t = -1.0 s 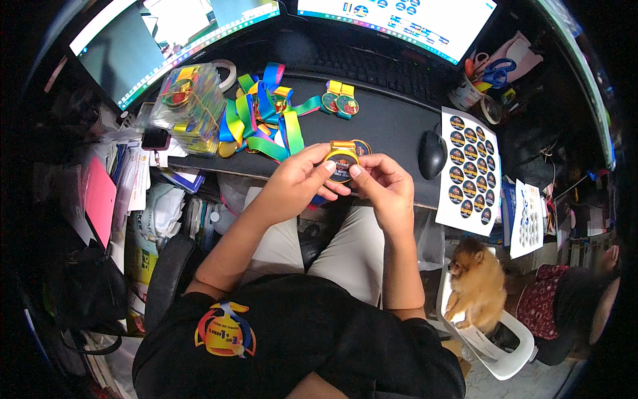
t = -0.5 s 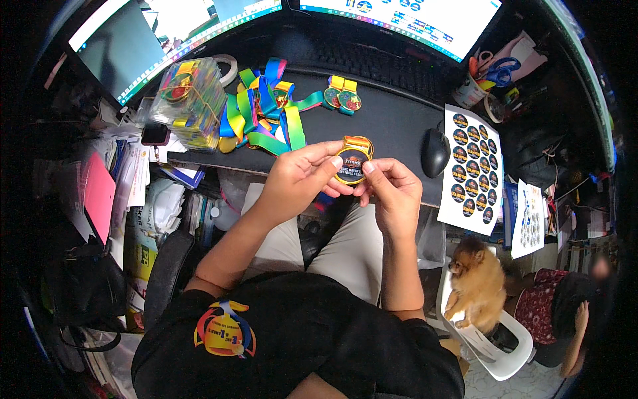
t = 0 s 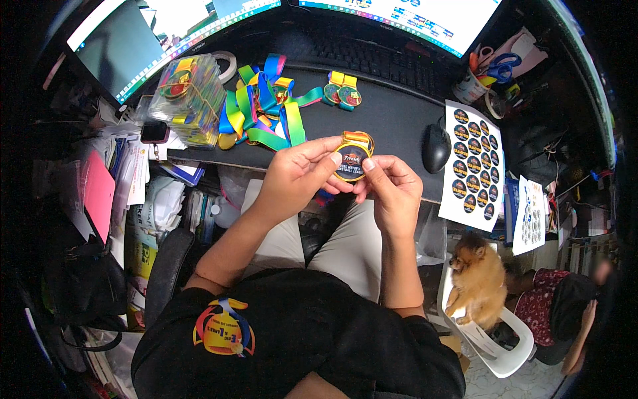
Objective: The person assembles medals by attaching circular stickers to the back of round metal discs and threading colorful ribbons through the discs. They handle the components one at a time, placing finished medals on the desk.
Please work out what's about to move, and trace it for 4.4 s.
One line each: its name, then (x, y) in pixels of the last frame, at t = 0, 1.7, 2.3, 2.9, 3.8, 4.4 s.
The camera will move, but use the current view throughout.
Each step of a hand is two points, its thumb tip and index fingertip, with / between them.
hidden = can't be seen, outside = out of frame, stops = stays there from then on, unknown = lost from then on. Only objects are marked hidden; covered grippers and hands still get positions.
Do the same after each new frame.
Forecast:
gold medal with black round sticker and ribbon: (350, 162) (355, 173) (352, 180) (374, 213) (368, 208) (356, 192)
left hand: (336, 157)/(344, 138) (340, 172)/(350, 156) (349, 168)/(358, 134) (380, 213)/(391, 175) (363, 180)/(392, 186) (347, 163)/(377, 171)
right hand: (367, 162)/(362, 162) (363, 163)/(368, 159) (366, 178)/(366, 170) (378, 214)/(378, 207) (377, 203)/(387, 190) (349, 197)/(366, 172)

